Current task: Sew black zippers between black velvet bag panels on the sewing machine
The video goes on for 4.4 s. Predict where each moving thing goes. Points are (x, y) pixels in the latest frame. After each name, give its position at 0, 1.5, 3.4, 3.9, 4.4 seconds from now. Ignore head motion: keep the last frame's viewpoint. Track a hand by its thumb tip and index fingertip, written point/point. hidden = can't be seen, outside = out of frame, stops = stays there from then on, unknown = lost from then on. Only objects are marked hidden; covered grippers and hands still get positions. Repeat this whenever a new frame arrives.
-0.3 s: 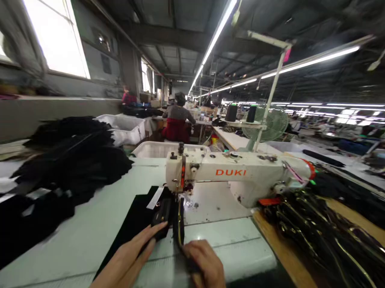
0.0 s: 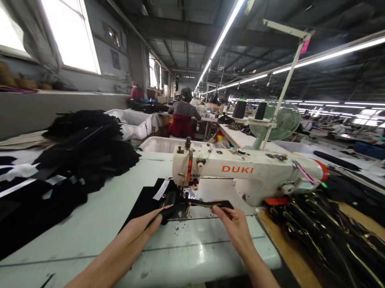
black zipper with gold teeth: (208, 204) (185, 226) (183, 210) (184, 208) (184, 211)
right hand: (213, 210)/(207, 213) (191, 261)/(182, 255) (182, 217)/(179, 213) (196, 203)/(189, 193) (190, 205)/(187, 199)

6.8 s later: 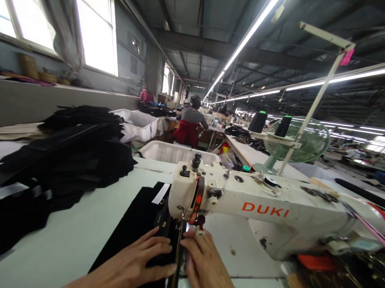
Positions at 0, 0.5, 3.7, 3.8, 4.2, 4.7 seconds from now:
black velvet panel with leather trim and white label: (140, 228) (144, 221) (221, 285) (221, 285) (221, 283) (216, 262)
black zipper with gold teeth: (179, 248) (180, 242) (179, 265) (179, 264) (177, 275) (176, 270)
plain black velvet panel: hidden hidden hidden hidden (131, 269) (132, 258)
left hand: outside/(177, 268) outside/(174, 257) unknown
right hand: (192, 260)/(178, 247) (187, 274)/(174, 276) outside outside outside (194, 275)/(179, 247)

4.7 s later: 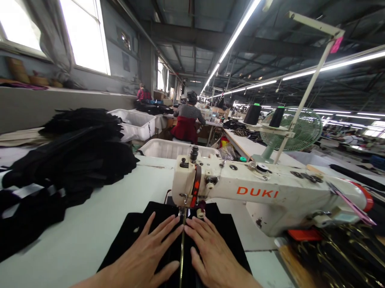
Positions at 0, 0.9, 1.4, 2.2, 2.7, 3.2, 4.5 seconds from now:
black velvet panel with leather trim and white label: (217, 240) (218, 240) (218, 237) (217, 231) (223, 258) (232, 244) (224, 246)
black zipper with gold teeth: (182, 248) (183, 242) (184, 241) (183, 241) (185, 260) (189, 243) (188, 249)
plain black velvet panel: (143, 240) (147, 236) (148, 234) (148, 231) (134, 270) (136, 258) (134, 263)
left hand: (172, 264)/(188, 231) (168, 267)/(186, 234) (168, 265)/(186, 230) (171, 251)/(187, 220) outside (143, 270)/(156, 260) outside/(171, 287)
right hand: (198, 251)/(183, 230) (193, 257)/(182, 236) (195, 253)/(182, 233) (195, 239)/(183, 222) outside/(180, 278) (203, 277)/(196, 282) (204, 273)/(191, 277)

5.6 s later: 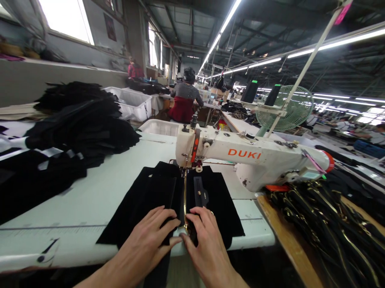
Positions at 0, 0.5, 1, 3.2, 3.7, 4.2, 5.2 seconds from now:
black velvet panel with leather trim and white label: (214, 202) (213, 202) (213, 202) hidden hidden (209, 181) (209, 180)
black zipper with gold teeth: (185, 202) (184, 199) (185, 201) hidden hidden (183, 179) (184, 177)
plain black velvet panel: (147, 204) (147, 201) (146, 201) hidden hidden (155, 173) (158, 167)
left hand: (180, 233)/(185, 224) (179, 217)/(180, 226) (176, 224)/(185, 230) unknown
right hand: (190, 233)/(185, 217) (184, 239)/(188, 234) (190, 233)/(186, 234) unknown

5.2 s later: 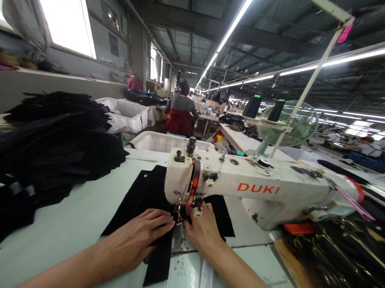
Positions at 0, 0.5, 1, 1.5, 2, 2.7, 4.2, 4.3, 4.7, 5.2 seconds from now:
black velvet panel with leather trim and white label: (212, 216) (212, 216) (212, 215) (213, 216) (210, 212) (209, 213) (118, 243) (109, 245) (107, 253) (105, 251)
black zipper with gold teeth: (179, 214) (180, 214) (178, 213) (177, 213) (176, 209) (176, 211) (65, 281) outside outside outside
plain black velvet panel: (143, 204) (144, 206) (143, 205) (141, 206) (143, 198) (142, 200) outside outside outside outside
left hand: (150, 240)/(180, 229) (149, 242)/(179, 230) (161, 228)/(175, 221) (146, 242)/(179, 231) (153, 232)/(180, 220) (164, 237)/(181, 219) unknown
right hand: (188, 219)/(185, 210) (194, 215)/(191, 205) (180, 224)/(179, 228) (178, 223)/(177, 225) (180, 220)/(176, 218) (185, 224)/(181, 232) outside outside outside outside

